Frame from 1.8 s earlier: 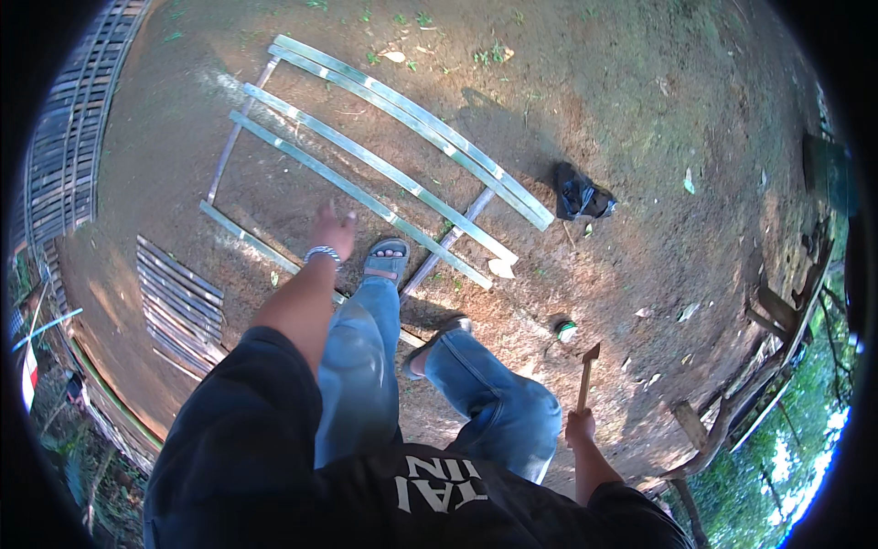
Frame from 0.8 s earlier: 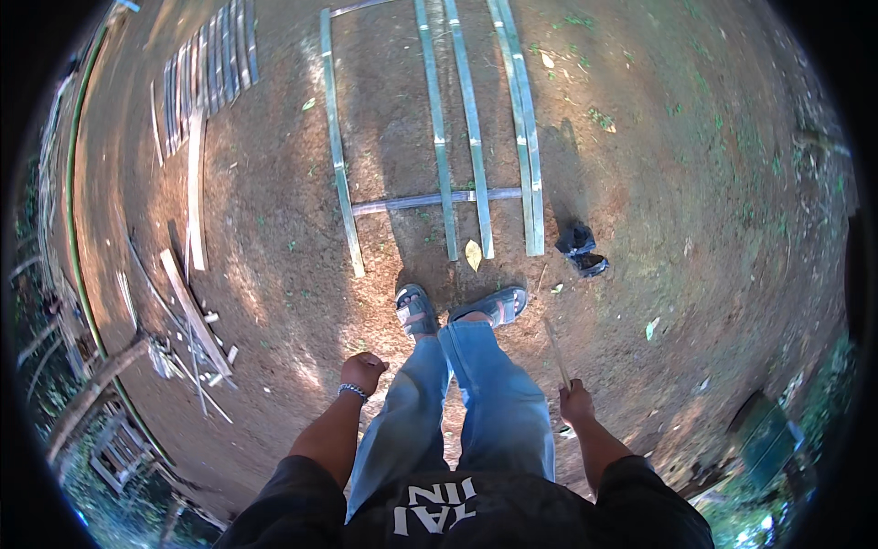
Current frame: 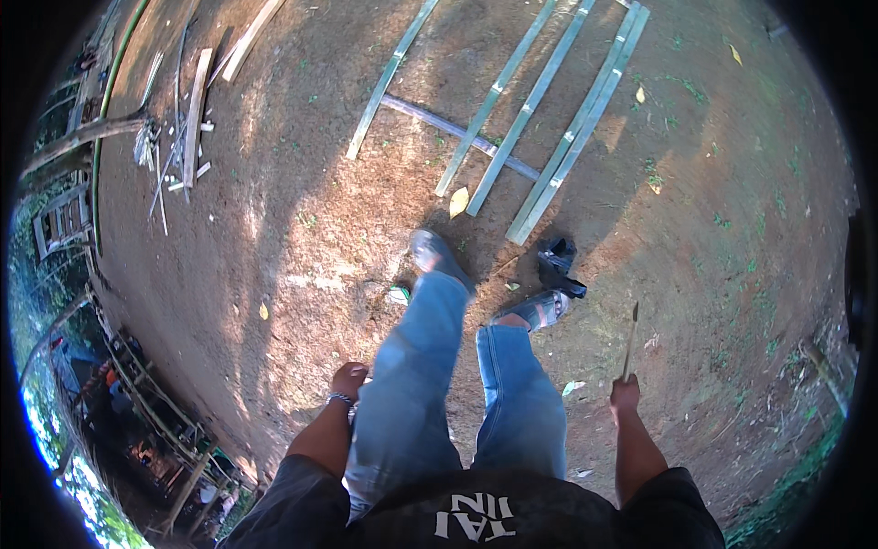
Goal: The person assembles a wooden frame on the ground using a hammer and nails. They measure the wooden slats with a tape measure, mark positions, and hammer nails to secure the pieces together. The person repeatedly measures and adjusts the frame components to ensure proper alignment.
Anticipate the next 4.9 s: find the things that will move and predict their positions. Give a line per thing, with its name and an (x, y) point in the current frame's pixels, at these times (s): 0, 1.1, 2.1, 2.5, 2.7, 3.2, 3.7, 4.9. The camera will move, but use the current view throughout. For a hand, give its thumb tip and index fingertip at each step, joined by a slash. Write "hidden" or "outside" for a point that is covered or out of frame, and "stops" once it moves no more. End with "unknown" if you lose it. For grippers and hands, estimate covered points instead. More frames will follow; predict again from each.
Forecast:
hammer with wooden handle: (630, 344) (597, 310) (555, 313) (527, 327) (520, 328) (505, 360) (460, 343) (455, 271)
left hand: (361, 371)/(359, 369) (423, 356)/(419, 354) (393, 336)/(389, 337) (370, 315)/(365, 315) (363, 321)/(357, 321) (299, 350)/(298, 346) (215, 264)/(211, 265) (362, 115)/(378, 104)
right hand: (613, 378)/(617, 379) (592, 350)/(604, 351) (548, 357)/(564, 360) (521, 362)/(538, 362) (516, 366)/(534, 365) (494, 398)/(510, 398) (440, 370)/(454, 376) (407, 292)/(420, 316)

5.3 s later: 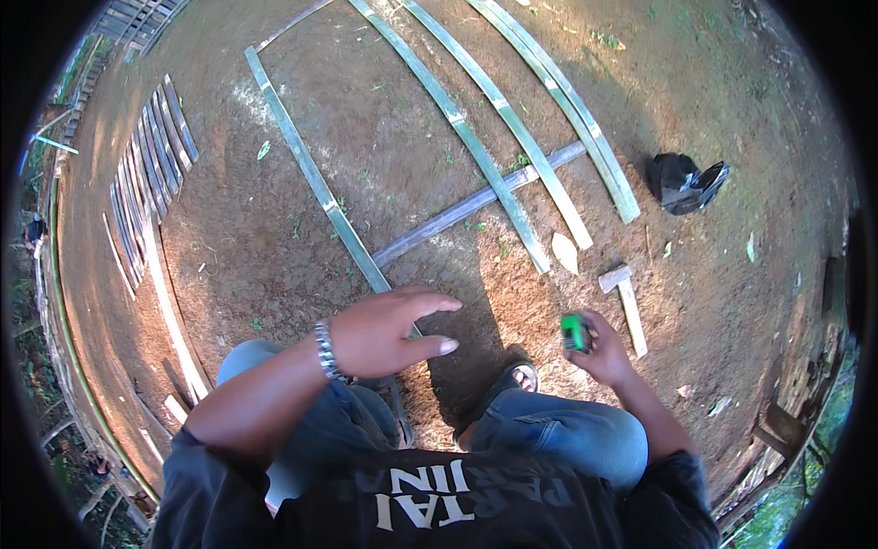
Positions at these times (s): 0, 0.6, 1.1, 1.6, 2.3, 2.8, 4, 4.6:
green tape measure: (575, 332) (506, 313) (508, 353) (377, 195) (370, 206) (423, 293) stops
left hand: (449, 344)/(450, 299) (323, 213)/(321, 198) (348, 162)/(323, 157) (375, 263)/(356, 210) (365, 261)/(353, 212) (362, 255)/(343, 214) (386, 292)/(362, 251) (392, 286)/(368, 258)
right hand: (564, 355)/(576, 313) (500, 350)/(486, 278) (499, 374)/(492, 342) (353, 186)/(360, 181) (343, 199)/(355, 188) (410, 303)/(417, 274) stops

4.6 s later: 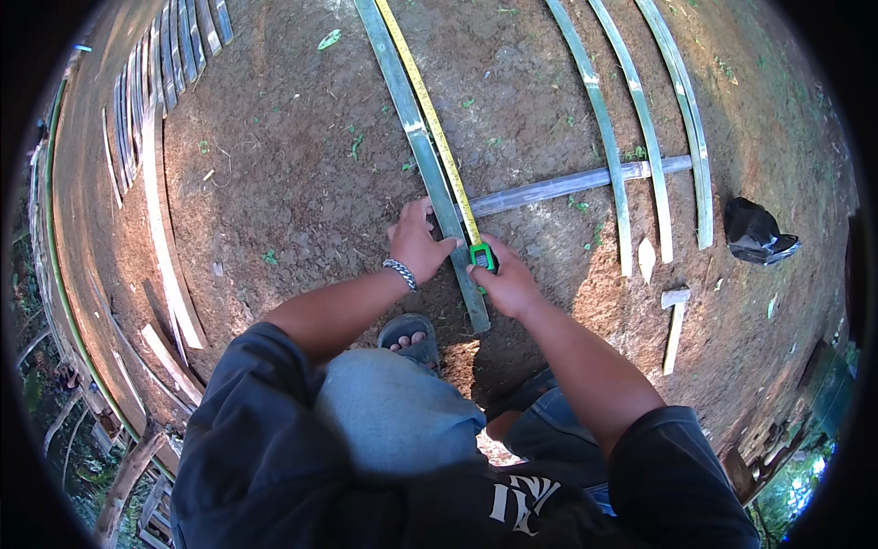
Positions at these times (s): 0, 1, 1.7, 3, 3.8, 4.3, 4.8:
left hand: (456, 244)/(433, 204) (453, 243)/(432, 204) (447, 241)/(417, 190) (452, 280)/(438, 213) (455, 281)/(440, 218) stops

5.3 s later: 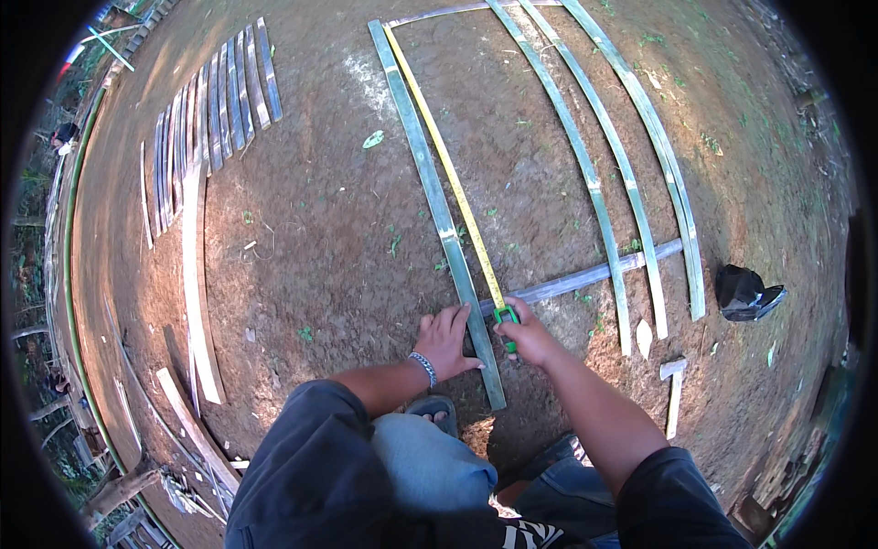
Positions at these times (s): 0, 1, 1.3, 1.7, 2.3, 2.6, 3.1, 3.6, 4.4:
green tape measure: (506, 320) (497, 340) stops
green bamboo slat: (438, 206) (438, 206) (441, 214) (440, 217) (440, 217) (441, 219) stops
left hand: (478, 366)/(465, 304) (473, 351)/(458, 297) (467, 287)/(441, 267) (470, 292)/(450, 283) stops
right hand: (493, 328)/(499, 303) (491, 359)/(510, 292) (490, 359)/(506, 291) (482, 346)/(504, 297) (485, 347)/(501, 295) stops

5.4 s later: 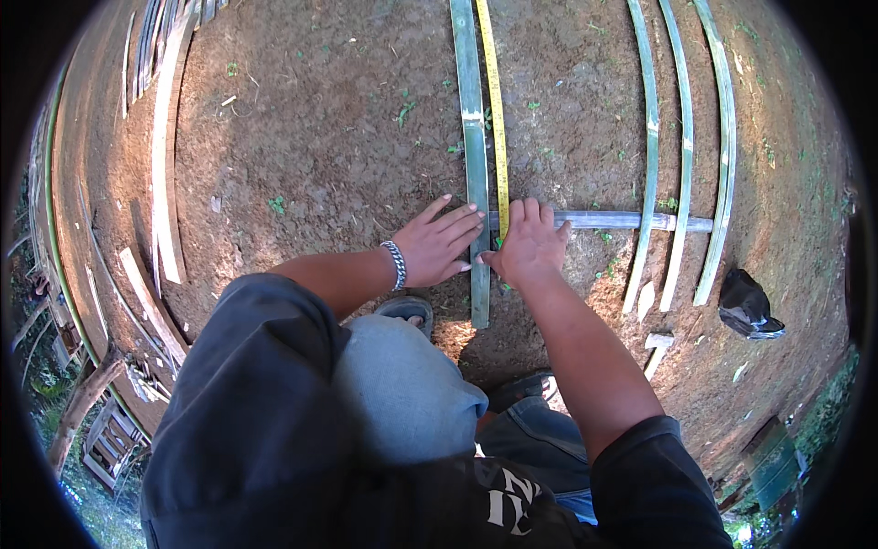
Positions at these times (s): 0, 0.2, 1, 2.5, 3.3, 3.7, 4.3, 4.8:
green tape measure: (501, 247) (501, 247) (507, 252) (514, 248) (582, 320) (582, 345) stops
left hand: (461, 267)/(478, 224) (446, 274)/(475, 230) (446, 287)/(474, 231) (446, 285)/(472, 229) (444, 285)/(467, 227) (432, 291)/(455, 220) (426, 292)/(445, 218) (422, 288)/(441, 218)
right hand: (489, 255)/(520, 212) (489, 256)/(521, 212) (494, 259)/(518, 227) (503, 273)/(515, 232) (580, 340)/(585, 307) (612, 350)/(619, 329) (765, 303)/(767, 297) (739, 297)/(751, 293)

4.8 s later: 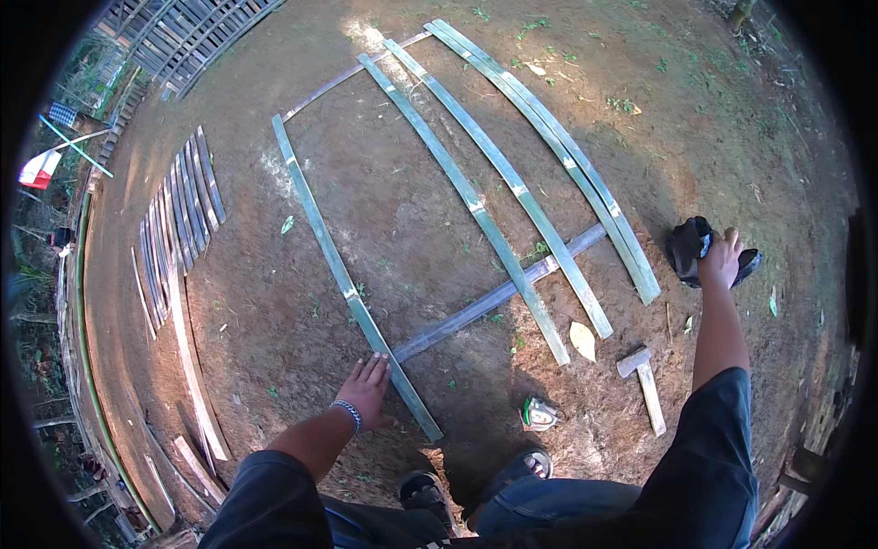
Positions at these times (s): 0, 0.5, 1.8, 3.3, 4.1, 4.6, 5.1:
left hand: (391, 419)/(385, 365) (395, 419)/(389, 364) (405, 408)/(398, 361) (415, 369)/(404, 352) (413, 369)/(399, 353) (415, 368)/(390, 346) (414, 370)/(397, 358)
right hand: (708, 251)/(716, 235) (688, 280)/(696, 266) (548, 354)/(548, 349) (449, 367)/(442, 363) (422, 366)/(424, 364) (418, 348)/(418, 345) (409, 343)/(412, 340)

